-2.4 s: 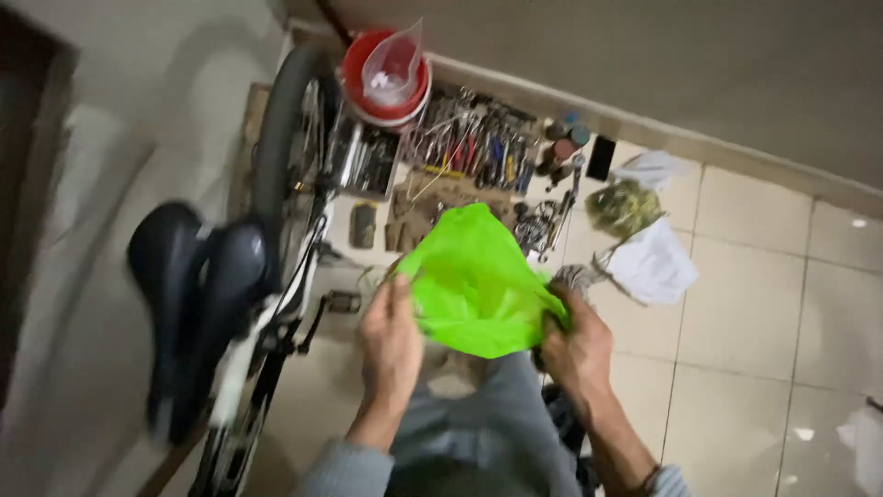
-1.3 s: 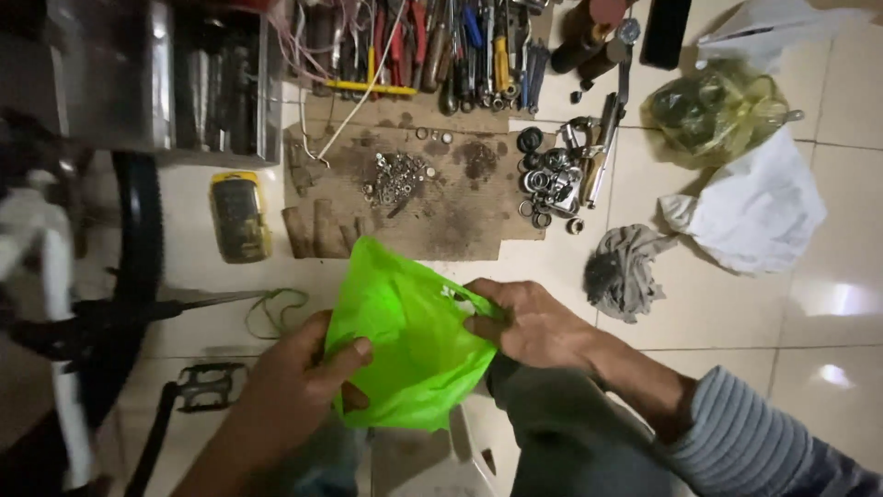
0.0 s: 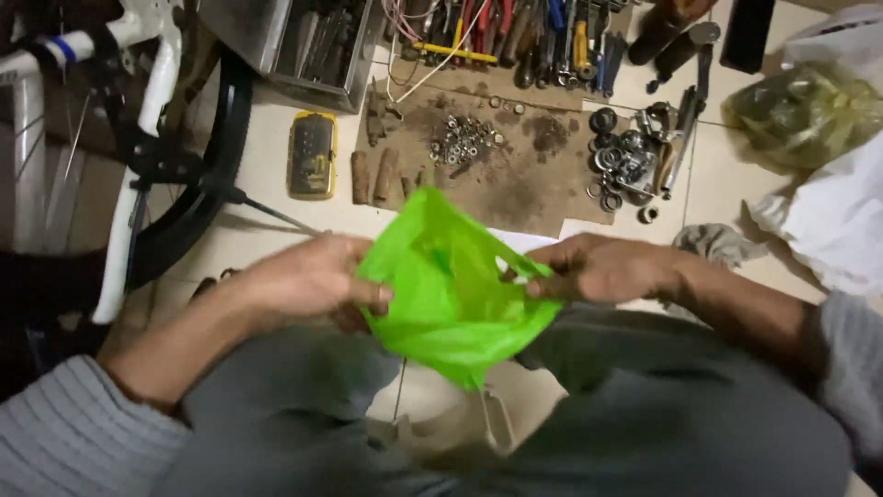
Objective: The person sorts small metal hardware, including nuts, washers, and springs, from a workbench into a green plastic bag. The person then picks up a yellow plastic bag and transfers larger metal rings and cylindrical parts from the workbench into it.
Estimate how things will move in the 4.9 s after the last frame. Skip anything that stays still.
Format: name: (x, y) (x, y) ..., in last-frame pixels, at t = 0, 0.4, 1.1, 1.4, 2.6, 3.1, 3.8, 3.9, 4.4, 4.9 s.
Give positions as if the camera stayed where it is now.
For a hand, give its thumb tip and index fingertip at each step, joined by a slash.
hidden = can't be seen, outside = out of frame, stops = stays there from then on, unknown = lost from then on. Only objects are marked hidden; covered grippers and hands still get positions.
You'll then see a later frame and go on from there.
green plastic bag: (453, 290) (440, 247) (466, 213) (457, 209) (464, 193) (468, 195) (470, 202) (470, 198) (466, 168) (473, 167)
bunch of small nuts and washers: (466, 141) (466, 141) (447, 123) (441, 114) (449, 130) (449, 124) (447, 125) (447, 127) (455, 125) (441, 72)
left hand: (397, 299)/(394, 290) (403, 246)/(398, 241) (425, 223)/(437, 225) (423, 206)/(433, 211) (430, 193)/(440, 203) (431, 195)/(441, 207) (431, 199)/(440, 214) (431, 196)/(438, 213) (423, 160)/(433, 175) (428, 156)/(428, 171)
right hand: (532, 291)/(529, 302) (506, 192)/(508, 175) (434, 153)/(433, 117) (425, 140)/(428, 102) (470, 139)/(457, 127) (468, 121)/(459, 113) (452, 126)/(457, 111) (464, 129)/(459, 112) (473, 119)/(469, 107) (499, 87)/(498, 79)

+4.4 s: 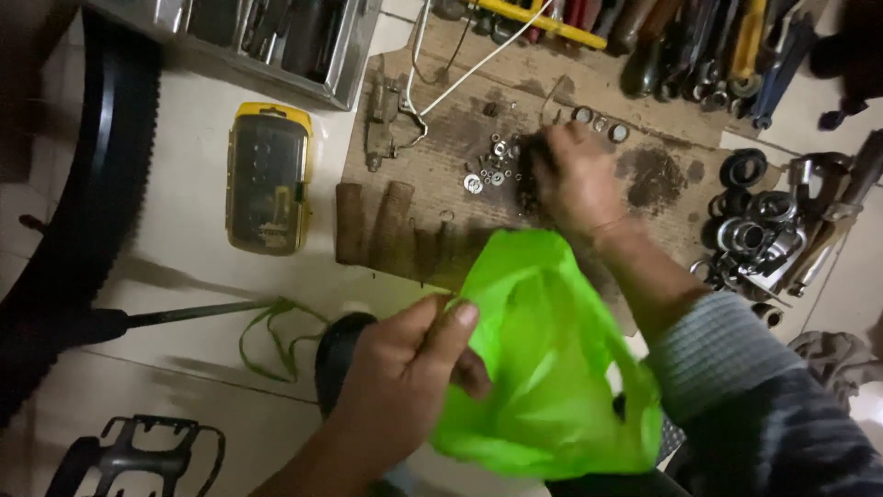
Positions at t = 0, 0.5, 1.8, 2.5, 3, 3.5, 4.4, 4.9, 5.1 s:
green plastic bag: (545, 359) (557, 356) (547, 373) (551, 369) (555, 376) (550, 374) (566, 360) (579, 367) (578, 371)
bunch of small nuts and washers: (510, 166) (534, 173) (521, 171) (526, 172) (562, 179) (562, 179) (523, 170) (554, 183) (554, 183)
left hand: (466, 323)/(479, 345) (475, 307)/(471, 333) (462, 357)/(463, 402) (474, 333)/(485, 370) (487, 343)/(501, 371) (474, 377)/(494, 365) (520, 334)/(503, 266) (532, 292)/(474, 358) (533, 295)/(484, 364)
right hand: (541, 157)/(539, 136) (663, 250)/(670, 246) (535, 195)/(543, 173) (574, 165)/(569, 157) (625, 361)/(599, 348) (643, 262)/(628, 260) (545, 203)/(533, 171) (615, 185)/(619, 163) (701, 239)/(687, 216)

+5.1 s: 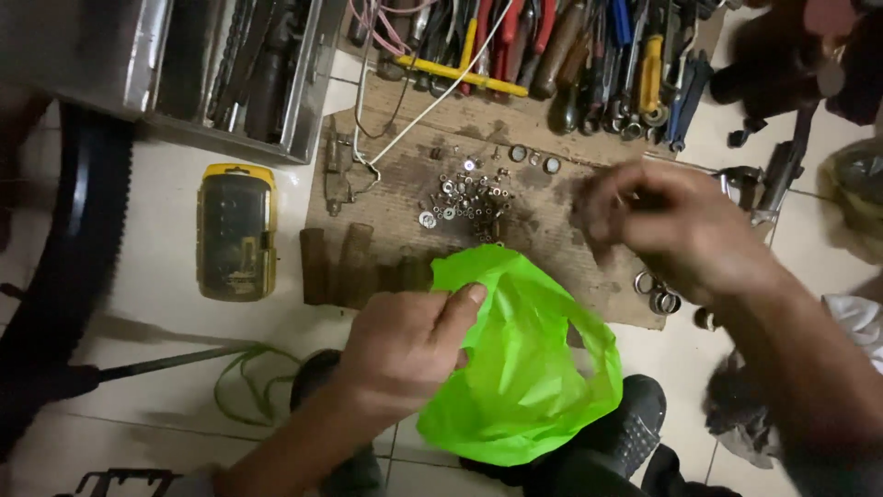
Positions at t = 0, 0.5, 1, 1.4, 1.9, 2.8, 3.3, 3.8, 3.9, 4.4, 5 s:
green plastic bag: (519, 359) (502, 359) (501, 371) (465, 359) (473, 364) (471, 363) (474, 364) (466, 363) (468, 364) (477, 347) (478, 349)
bunch of small nuts and washers: (469, 196) (469, 196) (469, 196) (469, 196) (488, 202) (498, 194) (481, 184) (472, 199) (472, 201) (466, 200) (456, 216)
left hand: (475, 298)/(440, 363) (476, 315)/(469, 329) (474, 311)/(455, 332) (453, 228)/(456, 160) (502, 265)/(510, 204) (499, 198)/(507, 174) (521, 210)/(546, 165) (490, 223)/(476, 163) (485, 219)/(470, 174) (452, 207)/(448, 193) (403, 203)/(407, 197)
right hand: (607, 237)/(593, 220) (524, 365)/(501, 345) (565, 394)/(546, 368) (554, 366)/(511, 367) (541, 395)/(512, 412) (552, 391)/(522, 400) (550, 389)/(526, 407) (548, 387)/(521, 407) (549, 383)/(523, 409) (563, 356)/(531, 375) (560, 354)/(532, 389)

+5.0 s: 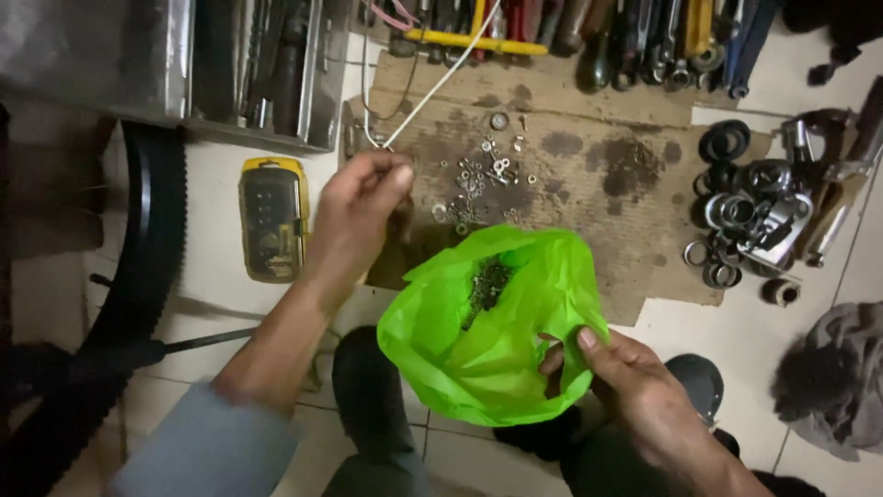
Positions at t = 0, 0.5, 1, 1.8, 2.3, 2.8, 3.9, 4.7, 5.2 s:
green plastic bag: (494, 326) (532, 344) (522, 366) (520, 354) (525, 355) (499, 375) (492, 349) (498, 327) (506, 345)
left hand: (404, 175)/(413, 168) (479, 348)/(476, 319) (461, 248)/(446, 186) (461, 212)/(467, 199) (480, 325)/(494, 290) (463, 434)/(475, 366) (453, 420)/(464, 363) (416, 346)/(425, 300) (444, 357)/(448, 327)
right hand: (584, 335)/(551, 370) (611, 385)/(585, 395) (613, 433)/(590, 433) (608, 401)/(569, 397) (596, 406)/(556, 405) (581, 469)/(546, 451) (556, 381)/(513, 338) (579, 305)/(545, 270) (579, 300)/(544, 276)

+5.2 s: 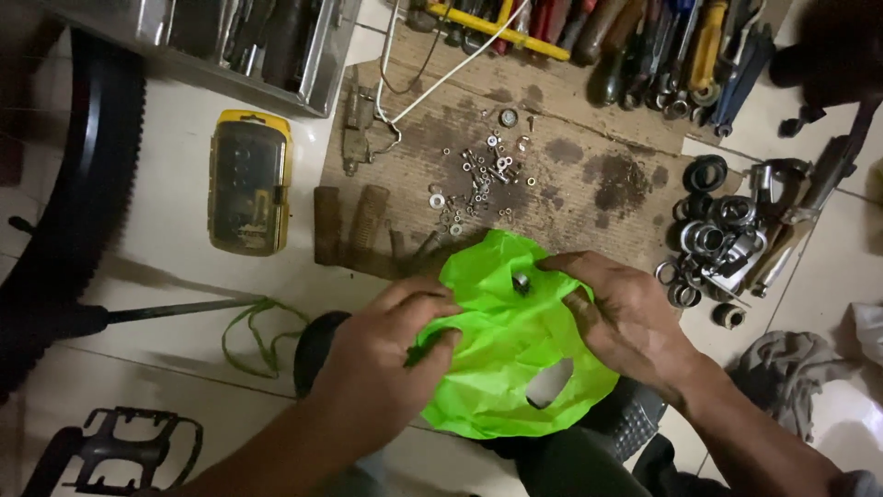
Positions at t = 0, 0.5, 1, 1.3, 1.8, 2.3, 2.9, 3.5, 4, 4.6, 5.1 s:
green plastic bag: (508, 338) (506, 347) (497, 359) (506, 358) (516, 358) (516, 360) (490, 353) (491, 348) (495, 349) (502, 368) (502, 368)
bunch of small nuts and washers: (480, 177) (480, 177) (480, 177) (480, 177) (480, 177) (473, 175) (451, 171) (451, 171) (470, 159) (478, 159) (487, 164)
left hand: (449, 346)/(456, 316) (434, 331)/(433, 307) (443, 337)/(439, 312) (447, 367)/(445, 344) (476, 411)/(469, 378) (477, 381)/(468, 359) (465, 359)/(465, 346) (481, 389)/(477, 371) (482, 399)/(483, 386) (423, 261)/(408, 239) (409, 254)/(402, 232)
right hand: (576, 300)/(544, 274) (561, 294)/(541, 275) (554, 302)/(530, 284) (585, 369)/(538, 302) (467, 215)/(520, 126) (507, 194)/(489, 165) (560, 407)/(543, 394) (530, 227)/(489, 172) (452, 224)/(432, 201) (457, 229)/(460, 213) (456, 240)/(471, 224)

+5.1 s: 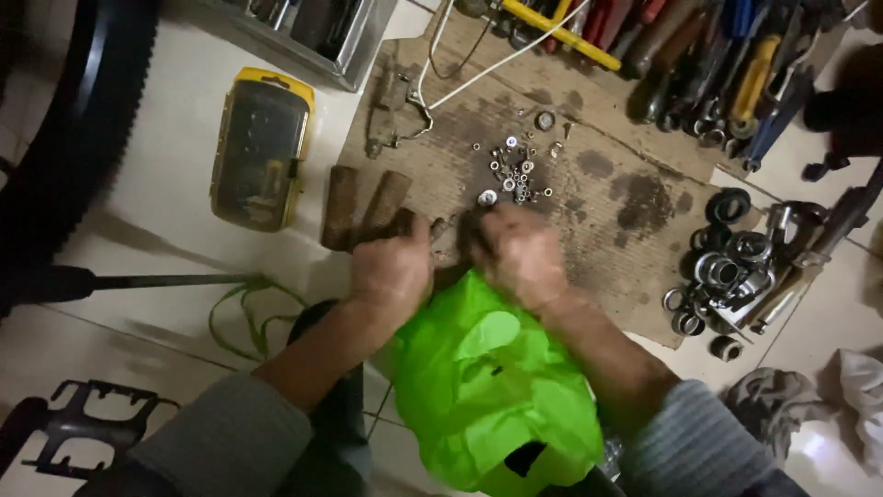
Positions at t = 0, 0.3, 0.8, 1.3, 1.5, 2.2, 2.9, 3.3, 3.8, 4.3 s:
green plastic bag: (497, 387) (497, 387) (519, 378) (519, 379) (519, 379) (510, 380) (517, 382) (516, 379) (513, 382) (508, 381)
left hand: (417, 254)/(412, 230) (497, 357)/(475, 290) (499, 396)/(511, 354) (501, 392)/(503, 362) (527, 375)/(516, 369) (518, 348)/(517, 350) (532, 375)/(530, 366) (522, 368)/(520, 357) (514, 350)/(509, 357) (515, 355)/(514, 346)
right hand: (467, 246)/(485, 232) (511, 222)/(511, 192) (491, 216)/(498, 166) (531, 205)/(531, 184) (586, 199)/(587, 181) (602, 361)/(608, 348) (499, 210)/(502, 176) (531, 230)/(525, 201) (658, 339)/(643, 325) (600, 326)/(595, 310)

